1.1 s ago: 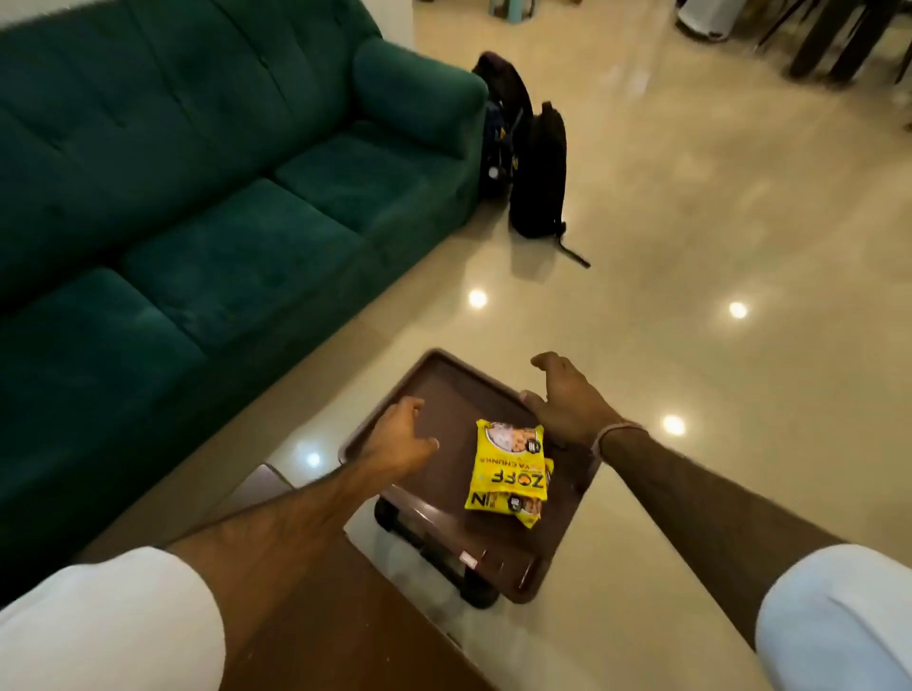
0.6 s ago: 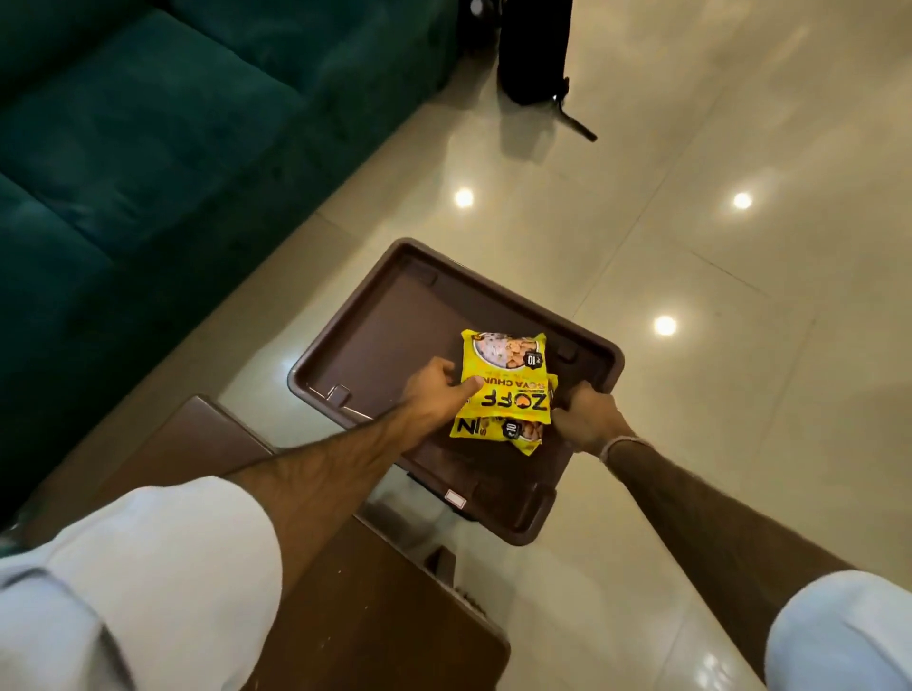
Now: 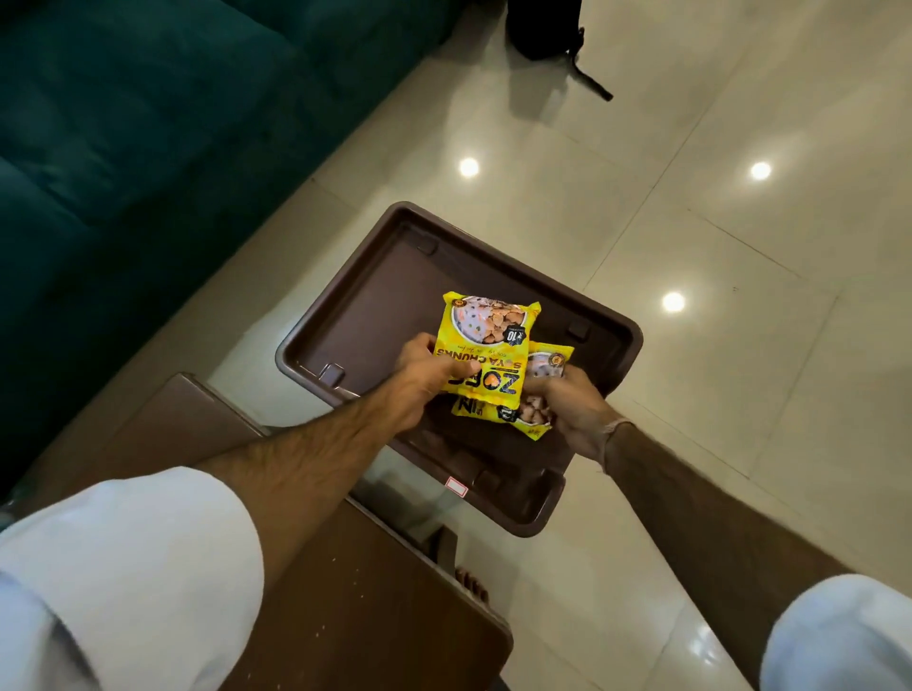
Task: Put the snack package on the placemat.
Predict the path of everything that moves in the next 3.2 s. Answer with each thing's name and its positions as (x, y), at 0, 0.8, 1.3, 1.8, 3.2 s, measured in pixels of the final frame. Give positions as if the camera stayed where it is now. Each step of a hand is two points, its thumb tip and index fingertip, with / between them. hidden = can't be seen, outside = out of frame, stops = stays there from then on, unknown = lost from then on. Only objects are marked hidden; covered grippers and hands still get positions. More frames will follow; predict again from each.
yellow Zoff soya chunks packet: (486, 349) (411, 359) (390, 346) (154, 426) outside
yellow Zoff soya chunks packet: (524, 395) (525, 370) (514, 353) (322, 381) outside
left hand: (480, 372)/(453, 353) (428, 381)/(423, 404) (418, 344)/(400, 362) (206, 438)/(199, 416) outside
right hand: (513, 391)/(510, 380) (553, 379)/(586, 374) (517, 362)/(523, 351) (348, 368)/(361, 354) outside

